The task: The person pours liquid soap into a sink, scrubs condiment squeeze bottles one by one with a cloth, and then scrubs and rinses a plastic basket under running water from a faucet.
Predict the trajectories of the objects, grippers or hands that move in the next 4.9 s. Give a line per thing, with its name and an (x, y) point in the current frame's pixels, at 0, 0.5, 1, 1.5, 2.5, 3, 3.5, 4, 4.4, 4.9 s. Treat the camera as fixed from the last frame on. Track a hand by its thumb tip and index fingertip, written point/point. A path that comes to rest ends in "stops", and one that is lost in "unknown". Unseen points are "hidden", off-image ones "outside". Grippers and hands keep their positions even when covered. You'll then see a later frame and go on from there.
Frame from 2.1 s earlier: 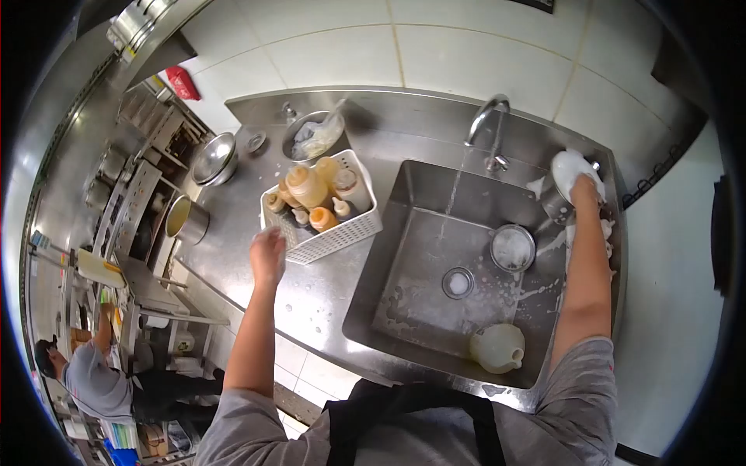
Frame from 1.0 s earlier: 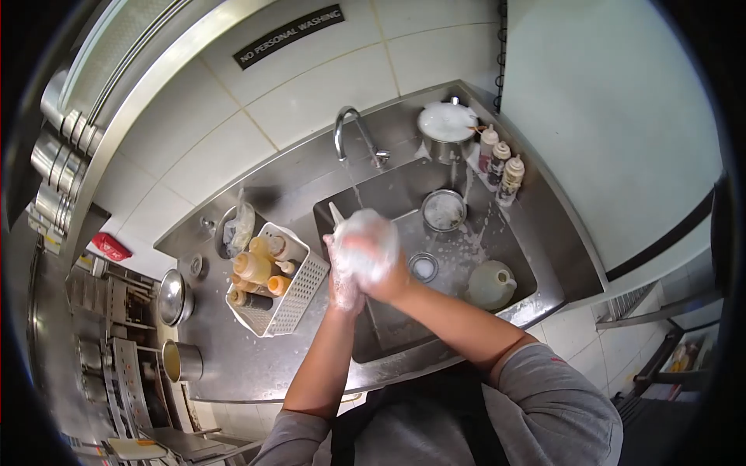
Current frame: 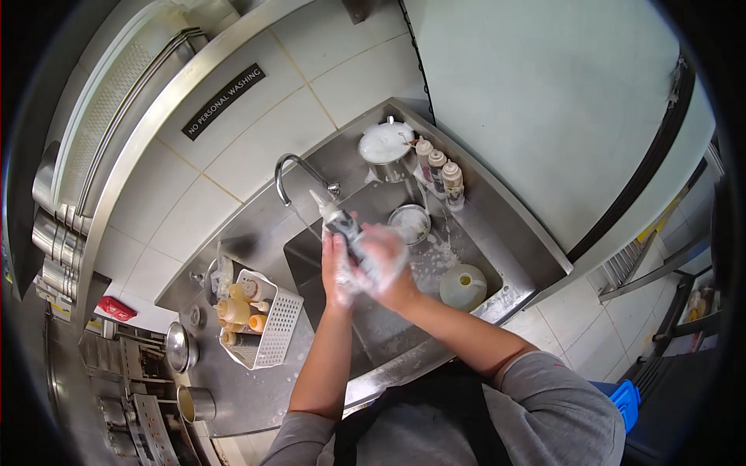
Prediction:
soapy blue scrubbing cloth: (382, 254) (374, 214) (454, 244) (461, 227) (332, 210) (274, 301) (291, 291) (312, 296) (355, 279) (324, 262)
small dark squeeze bottle with white cap: (344, 231) (357, 217) (424, 208) (462, 194) stops
squeeze bottle with orange cap: (259, 323) (259, 323) (259, 323) (259, 323) (251, 332) (273, 280) (302, 276) (293, 275) (308, 254) (315, 257)
left hand: (332, 233)/(342, 215) (343, 219)/(367, 205) (441, 210)/(428, 202) (438, 227)/(429, 224) (259, 328)/(256, 326) (252, 285)/(274, 272) (276, 275)/(303, 259) (262, 271)/(286, 266) (303, 257)/(316, 250) (294, 256)/(323, 236)
right hand: (357, 266)/(364, 239) (355, 222)/(356, 207) (449, 230)/(442, 227) (460, 213)/(455, 210) (328, 195)/(321, 198) (268, 303)/(261, 291) (279, 298)/(272, 291) (300, 308)/(292, 293) (343, 265)/(335, 267) (309, 275)/(304, 258)

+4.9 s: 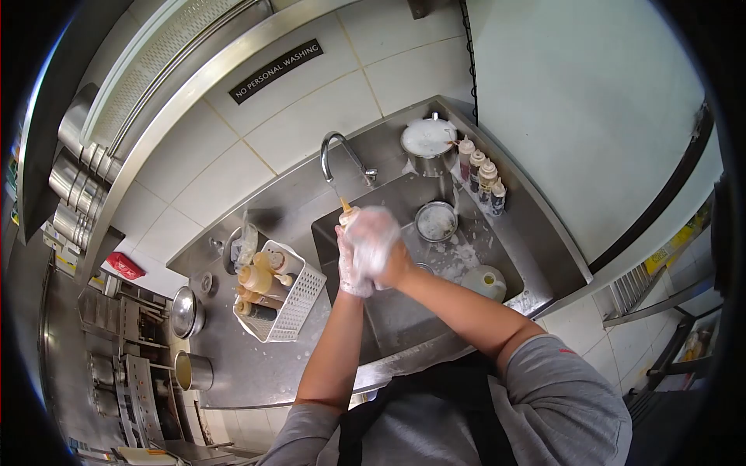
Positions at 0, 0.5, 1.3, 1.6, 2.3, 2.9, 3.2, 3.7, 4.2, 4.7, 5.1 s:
soapy blue scrubbing cloth: (372, 236) (375, 215) (400, 254) (437, 251) (498, 242) (423, 136) (430, 134) (337, 213) (256, 295) (318, 255) (370, 230)
squeeze bottle with orange cap: (358, 233) (367, 236) (354, 231) (390, 226) (509, 211) stops
dark squeeze bottle with stained beige cap: (256, 311) (256, 311) (256, 311) (256, 311) (256, 311) (256, 311) (246, 310) (255, 301) (243, 277) (320, 258) (353, 241)
left hand: (339, 228)/(371, 213) (342, 234)/(367, 217) (325, 221)/(356, 216) (410, 216)/(401, 212) (497, 216)/(489, 208) (257, 307)/(250, 306) (261, 302)/(256, 304) (265, 298)/(251, 299) (238, 285)/(246, 270) (300, 258)/(317, 238) (332, 228)/(358, 223)
right hand: (354, 248)/(353, 230) (357, 227)/(355, 216) (389, 249)/(389, 237) (436, 233)/(425, 232) (495, 230)/(487, 227) (423, 144)/(427, 137) (426, 138)/(430, 134) (342, 199)/(332, 201) (250, 310)/(242, 284) (308, 260)/(303, 247) (356, 239)/(358, 220)

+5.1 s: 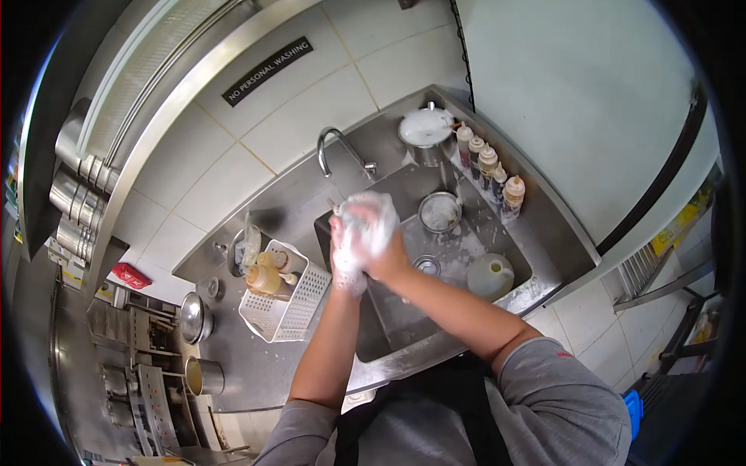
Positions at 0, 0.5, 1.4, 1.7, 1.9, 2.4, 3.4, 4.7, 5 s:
soapy blue scrubbing cloth: (368, 221) (426, 244) (415, 198) (432, 232) (450, 238) (513, 264) (421, 126) (324, 260) (317, 274)
dark squeeze bottle with stained beige cap: (353, 234) (391, 227) (391, 232) (388, 214) (417, 212) (524, 212) hidden (524, 212) (524, 212)
large dark squeeze bottle with white nozzle: (290, 280) (290, 280) (290, 280) (290, 280) (290, 280) (290, 280) (290, 280) (301, 263) (300, 272)
left hand: (331, 222)/(358, 216) (358, 219)/(378, 203) (364, 219)/(390, 201) (382, 192)/(395, 194) (430, 199)/(423, 195) (537, 219)/(528, 194) (277, 283)/(260, 287) (302, 278)/(297, 262) (303, 284)/(300, 266)
right hand: (355, 231)/(356, 212) (416, 231)/(408, 231) (395, 206)/(392, 193) (421, 233)/(421, 216) (446, 216)/(431, 222) (500, 244)/(494, 241) (420, 128)/(424, 128) (327, 248)/(318, 251) (316, 263)/(312, 266)

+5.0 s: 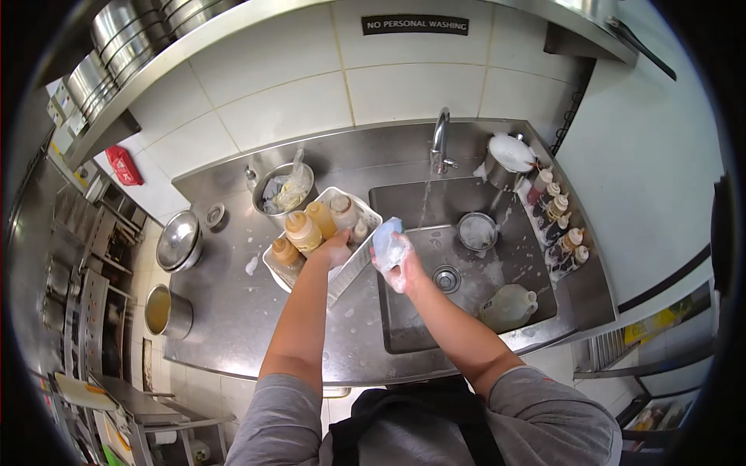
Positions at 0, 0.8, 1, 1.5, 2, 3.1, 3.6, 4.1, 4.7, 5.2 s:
soapy blue scrubbing cloth: (389, 245) (420, 215) (422, 222) (458, 258) (497, 255) (533, 232) (518, 243) (534, 218) (519, 260) (540, 228)
large dark squeeze bottle with white nozzle: (358, 235) (400, 234) (404, 236) (431, 229) (476, 227) (514, 240) (502, 214) (511, 236) (541, 233) (522, 242)
left hand: (356, 249)/(356, 229) (374, 212)/(400, 207) (382, 217)/(405, 207) (405, 201)/(432, 214) (472, 220)/(468, 216) (498, 210)/(506, 215) (500, 209)/(493, 205) (495, 207)/(507, 205) (533, 216)/(526, 207) (508, 223)/(513, 221)
right hand: (396, 232)/(383, 233) (397, 225)/(394, 207) (402, 223)/(405, 211) (444, 257)/(452, 240) (493, 247)/(497, 229) (522, 234)/(526, 218) (514, 232)/(517, 229) (525, 215)/(528, 209) (521, 232)/(505, 230) (535, 219)/(535, 210)

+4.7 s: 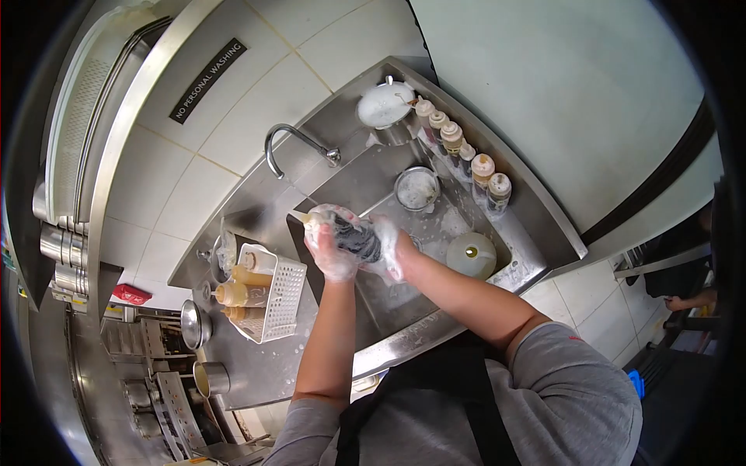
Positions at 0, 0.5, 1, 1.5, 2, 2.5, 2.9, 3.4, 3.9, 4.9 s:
soapy blue scrubbing cloth: (386, 247) (373, 212) (368, 241) (351, 257) (376, 246) (512, 252) (508, 253) (356, 114) (329, 141) (272, 251)
large dark squeeze bottle with white nozzle: (349, 235) (371, 233) (328, 238) (336, 249) (344, 237) (480, 210) (518, 221) stops
tall squeeze bottle of light brown sauce: (242, 313) (242, 313) (242, 313) (242, 313) (242, 313) (242, 313) (242, 313) (242, 313) (243, 313) (301, 261)
left hand: (324, 225)/(329, 210) (338, 226)/(365, 207) (302, 232)/(327, 223) (321, 254)/(342, 239) (352, 230)/(352, 224) (493, 222)/(478, 197) (488, 242)/(488, 233) (243, 316)/(238, 316) (245, 308)/(230, 312) (262, 257)/(286, 231)
right hand: (371, 218)/(355, 224) (354, 211)/(359, 195) (356, 233)/(353, 221) (347, 264)/(336, 241) (360, 243)/(364, 225) (503, 250)/(503, 247) (500, 253)/(498, 240) (357, 122)/(354, 116) (322, 144)/(325, 137) (263, 259)/(252, 248)

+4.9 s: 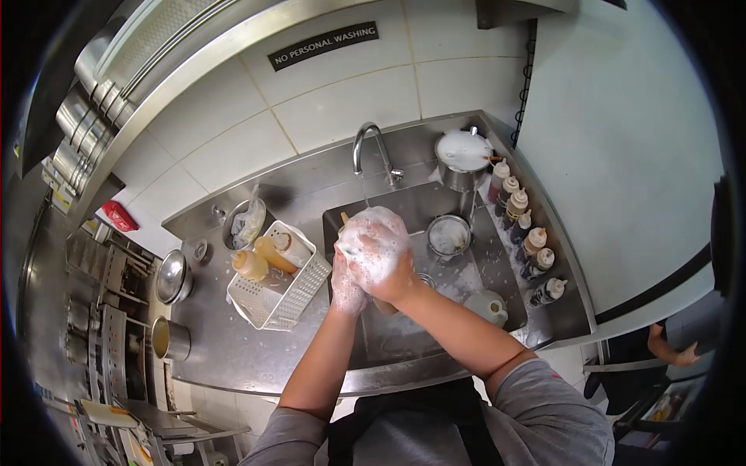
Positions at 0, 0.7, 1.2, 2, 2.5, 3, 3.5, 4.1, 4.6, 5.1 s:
soapy blue scrubbing cloth: (375, 242) (395, 254) (421, 292) (409, 229) (394, 237) (410, 289) (419, 266) (404, 227) (440, 273) (502, 340)
tall squeeze bottle of light brown sauce: (368, 263) (361, 236) (387, 258) (393, 260) (382, 260) (377, 251) (385, 232) (395, 250) (411, 242) (549, 306)
left hand: (334, 243)/(363, 228) (336, 225)/(358, 211) (348, 220)/(394, 214) (364, 235)/(391, 221) (353, 238)/(374, 222) (350, 233)/(366, 223) (377, 218)/(379, 209) (371, 221)/(389, 210) (404, 223)/(406, 217) (550, 325)/(553, 288)
right hand: (359, 246)/(355, 231) (377, 263)/(380, 247) (413, 260)/(405, 257) (388, 234)/(392, 222) (385, 238)/(384, 225) (394, 280)/(397, 269) (412, 254)/(415, 246) (389, 216)/(396, 205) (438, 257)/(436, 247) (495, 326)/(491, 315)

